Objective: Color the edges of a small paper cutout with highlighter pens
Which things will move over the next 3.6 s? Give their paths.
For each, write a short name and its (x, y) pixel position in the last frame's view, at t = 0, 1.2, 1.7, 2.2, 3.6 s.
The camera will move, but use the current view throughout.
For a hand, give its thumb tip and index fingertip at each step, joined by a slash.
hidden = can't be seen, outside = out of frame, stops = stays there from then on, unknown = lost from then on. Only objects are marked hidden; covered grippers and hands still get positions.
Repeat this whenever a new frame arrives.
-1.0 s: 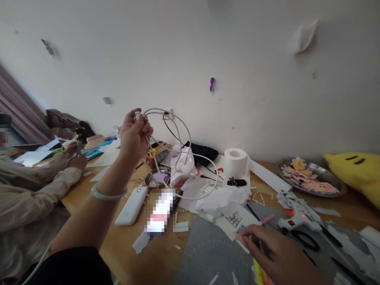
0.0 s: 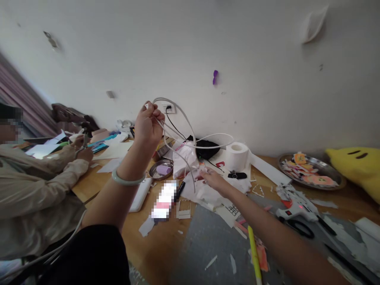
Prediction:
white charging cable: (185, 142) (196, 158) (198, 158) (201, 158) (204, 160)
left hand: (153, 105)/(150, 106) (189, 159)/(189, 140) (183, 158)/(183, 158) (188, 153)/(189, 152) (195, 148)/(195, 152)
right hand: (198, 171)/(198, 173) (225, 159)/(225, 158) (228, 160)/(227, 159) (222, 162)/(224, 164) (213, 166)/(217, 164)

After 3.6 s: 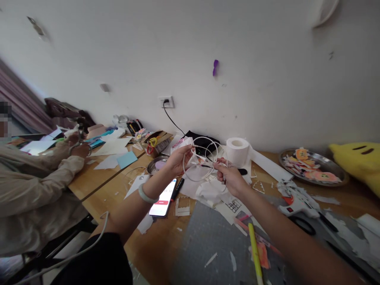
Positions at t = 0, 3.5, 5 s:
white charging cable: (203, 157) (164, 142) (164, 142)
yellow highlighter pen: (255, 253) (255, 253) (262, 262)
left hand: (194, 144)/(194, 148) (195, 153)/(192, 148) (189, 187)/(181, 185)
right hand: (213, 163)/(217, 160) (295, 249)/(289, 249) (256, 264)/(253, 255)

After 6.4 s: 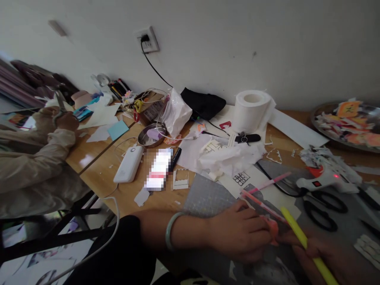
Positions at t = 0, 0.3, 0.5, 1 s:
small orange-pink paper cutout: (273, 231) (270, 232) (266, 233) (261, 234)
left hand: (265, 250)/(268, 239) (258, 241)/(264, 237) (256, 237)/(265, 237) (264, 241)/(270, 217)

